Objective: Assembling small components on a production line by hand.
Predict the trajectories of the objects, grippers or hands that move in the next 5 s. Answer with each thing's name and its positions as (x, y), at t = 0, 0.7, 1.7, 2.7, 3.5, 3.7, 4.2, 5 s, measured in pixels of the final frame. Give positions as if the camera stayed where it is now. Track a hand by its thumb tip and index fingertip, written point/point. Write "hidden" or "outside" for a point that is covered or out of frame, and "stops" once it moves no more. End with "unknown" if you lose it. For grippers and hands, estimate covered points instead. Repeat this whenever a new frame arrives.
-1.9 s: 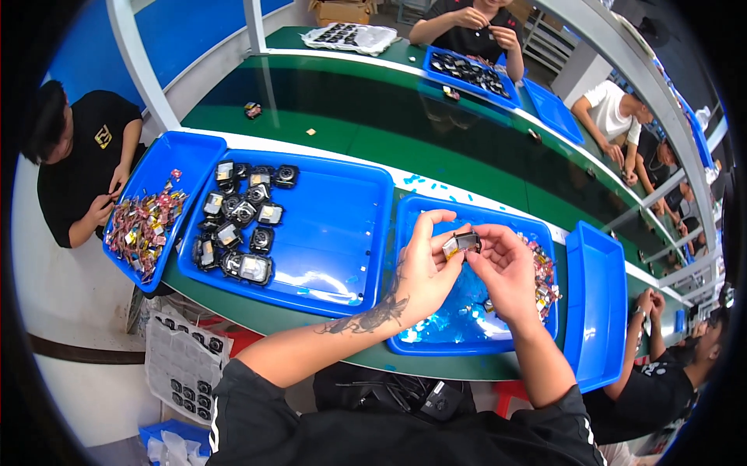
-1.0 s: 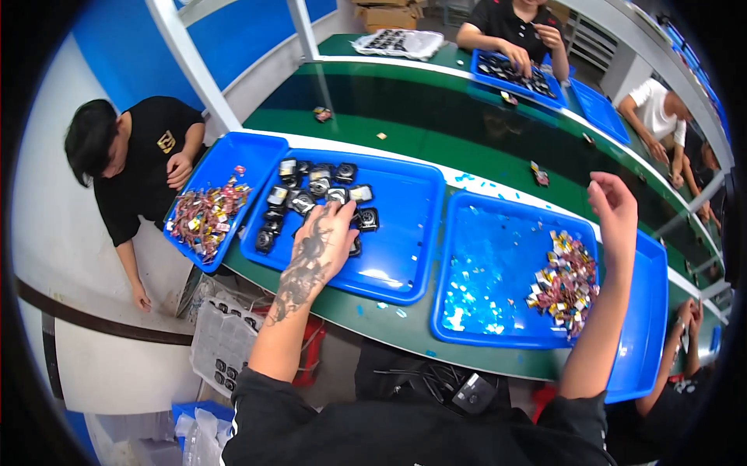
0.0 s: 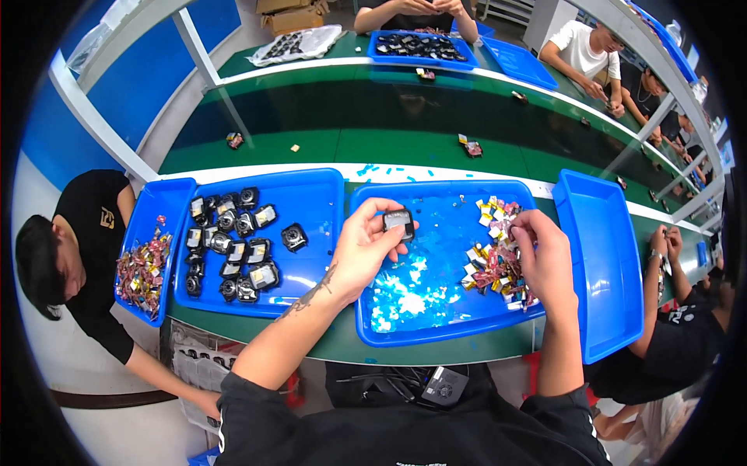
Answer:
black camera housing: (398, 224) (404, 223) (415, 254) (440, 246) (430, 233) (432, 237) (443, 281) (447, 267)
red circuit board with battery: hidden (435, 280) (457, 268) (441, 281) (428, 267) (434, 271) (454, 301) (446, 293)
left hand: (404, 230)/(403, 204) (416, 244)/(424, 236) (422, 251)/(426, 225) (430, 267)/(437, 240) (414, 252)/(415, 223) (418, 255)/(414, 215) (437, 300)/(448, 286) (438, 288)/(450, 261)
right hand: (514, 236)/(514, 234) (452, 263)/(457, 258) (472, 261)/(473, 250) (441, 259)/(445, 254) (433, 289)/(444, 263) (435, 286)/(443, 269) (461, 294)/(468, 273) (456, 286)/(474, 256)

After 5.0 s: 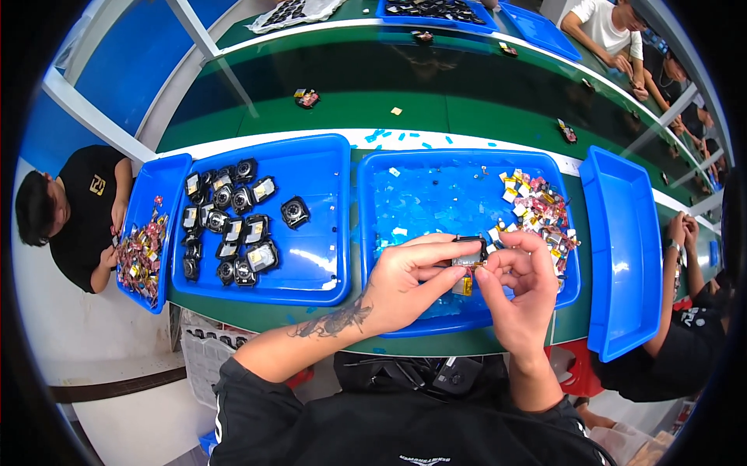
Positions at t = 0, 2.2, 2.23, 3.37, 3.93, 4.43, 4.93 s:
black camera housing: hidden hidden hidden hidden (329, 135) (464, 202) (428, 211)
red circuit board with battery: hidden hidden hidden hidden hidden (503, 233) (486, 250)
left hand: (457, 274)/(472, 243) (257, 217)/(235, 180) (258, 218)/(234, 182) (273, 182)/(255, 166) (332, 141)/(332, 127) (485, 214)/(492, 173) (464, 245)/(463, 232)

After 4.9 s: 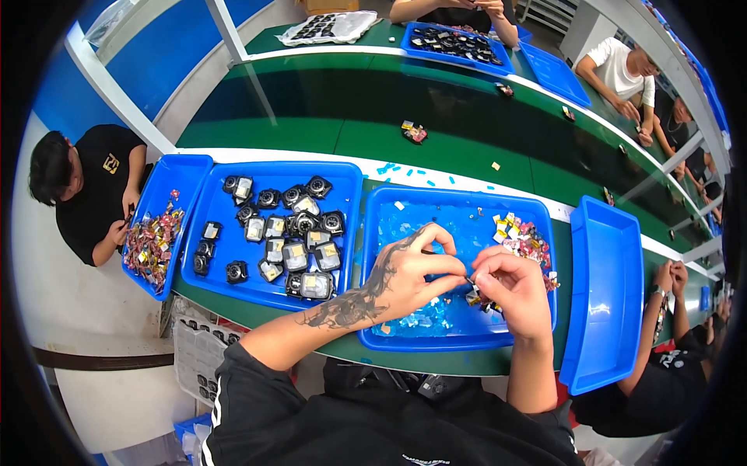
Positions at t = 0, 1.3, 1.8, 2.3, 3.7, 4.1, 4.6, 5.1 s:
black camera housing: (430, 250) (440, 242) (465, 250) (465, 255) (473, 262) (463, 246) (463, 263) (462, 269)
red circuit board with battery: (476, 291) (474, 252) (467, 271) (466, 285) (463, 288) (468, 269) (469, 286) (460, 286)
left hand: (457, 284)/(457, 273) (433, 251)/(440, 228) (453, 260)/(458, 241) (455, 273)/(466, 249) (456, 278)/(467, 252) (446, 261)/(452, 236) (457, 283)/(474, 266) (453, 291)/(463, 281)
right hand: (480, 276)/(476, 272) (473, 263)/(475, 254) (474, 261)/(475, 253) (470, 274)/(474, 269) (470, 276)/(486, 274) (481, 274)/(492, 255) (480, 281)/(484, 271) (478, 287)/(484, 283)

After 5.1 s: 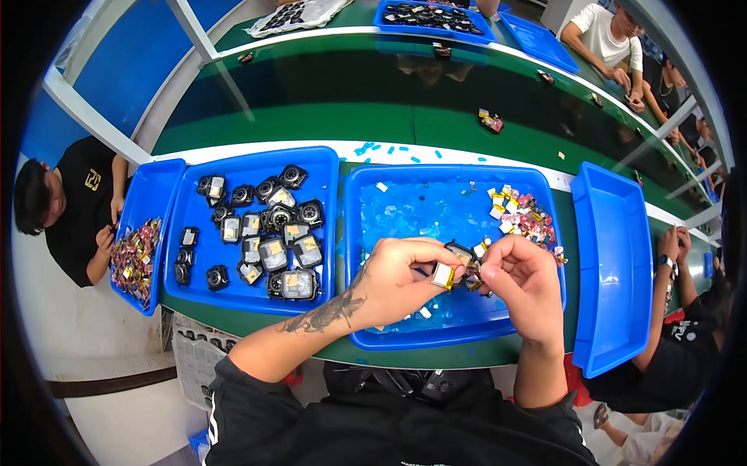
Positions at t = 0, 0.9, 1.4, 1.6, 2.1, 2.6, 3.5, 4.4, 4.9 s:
black camera housing: (459, 255) (465, 247) (470, 198) (458, 125) (540, 149) stops
red circuit board with battery: (458, 276) (450, 264) (460, 205) (449, 122) (536, 147) stops
black camera housing: hidden hidden hidden hidden (387, 201) (413, 231) (429, 239) (412, 251) (439, 234)
red circuit board with battery: hidden hidden hidden hidden hidden hidden (465, 278) (440, 275) (444, 270)
left hand: (451, 278)/(462, 265) (452, 270)/(466, 233) (422, 221)/(427, 184) (314, 206)/(301, 184) (372, 213)/(381, 202) (421, 226)/(424, 199) (450, 266)/(450, 261) (418, 242)/(427, 222) (442, 261)/(443, 211)
right hand: (479, 272)/(486, 267) (464, 265)/(484, 262) (474, 209)/(489, 163) (454, 134)/(472, 111) (406, 183)/(397, 190) (510, 195)/(512, 183) (461, 257)/(472, 254) (444, 271)/(451, 262) (452, 244)/(451, 243)

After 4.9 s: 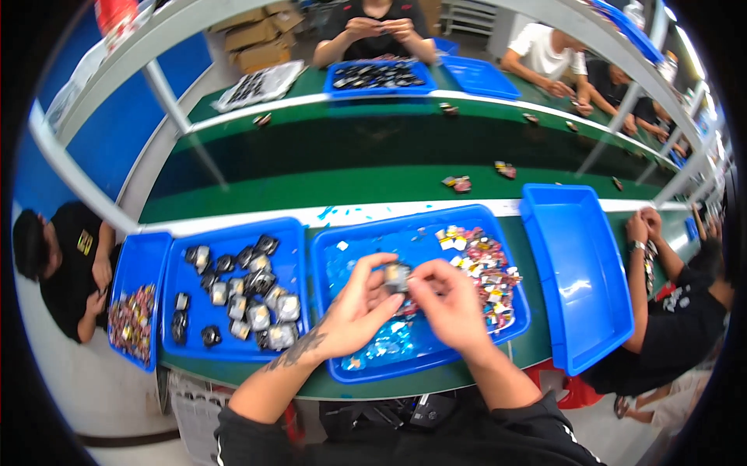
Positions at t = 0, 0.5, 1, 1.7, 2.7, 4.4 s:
black camera housing: (397, 277) (400, 265) (415, 276) (414, 278) (404, 278) (412, 284)
left hand: (402, 300)/(398, 257) (391, 281)/(401, 257) (402, 296)/(412, 264) (399, 294)/(413, 264) (398, 301)/(422, 284) (413, 301)/(413, 255)
right hand: (410, 284)/(410, 284) (415, 289)/(416, 285) (418, 287)/(422, 281) (415, 288)/(437, 277) (424, 295)/(422, 284) (422, 295)/(433, 266)

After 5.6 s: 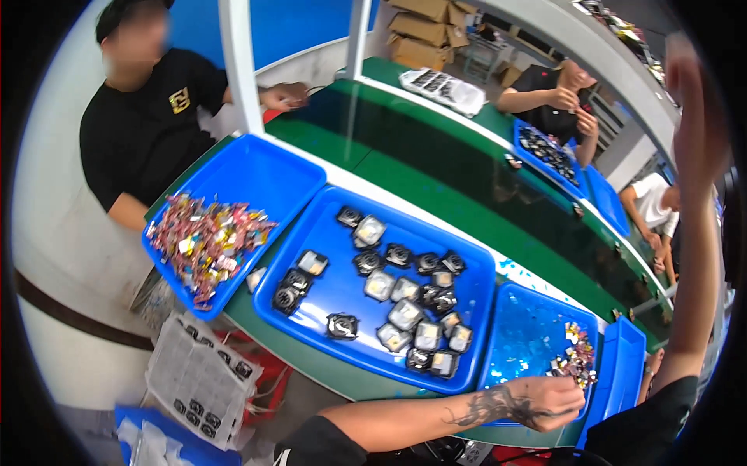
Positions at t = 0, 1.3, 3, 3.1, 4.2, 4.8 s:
red circuit board with battery: hidden hidden (550, 377) (547, 375) (549, 354) (550, 367)
left hand: (554, 417)/(568, 408) (532, 430)/(523, 426) (551, 359)/(553, 343) (552, 367)/(552, 357) (543, 351)/(548, 335) (546, 358)/(557, 333)

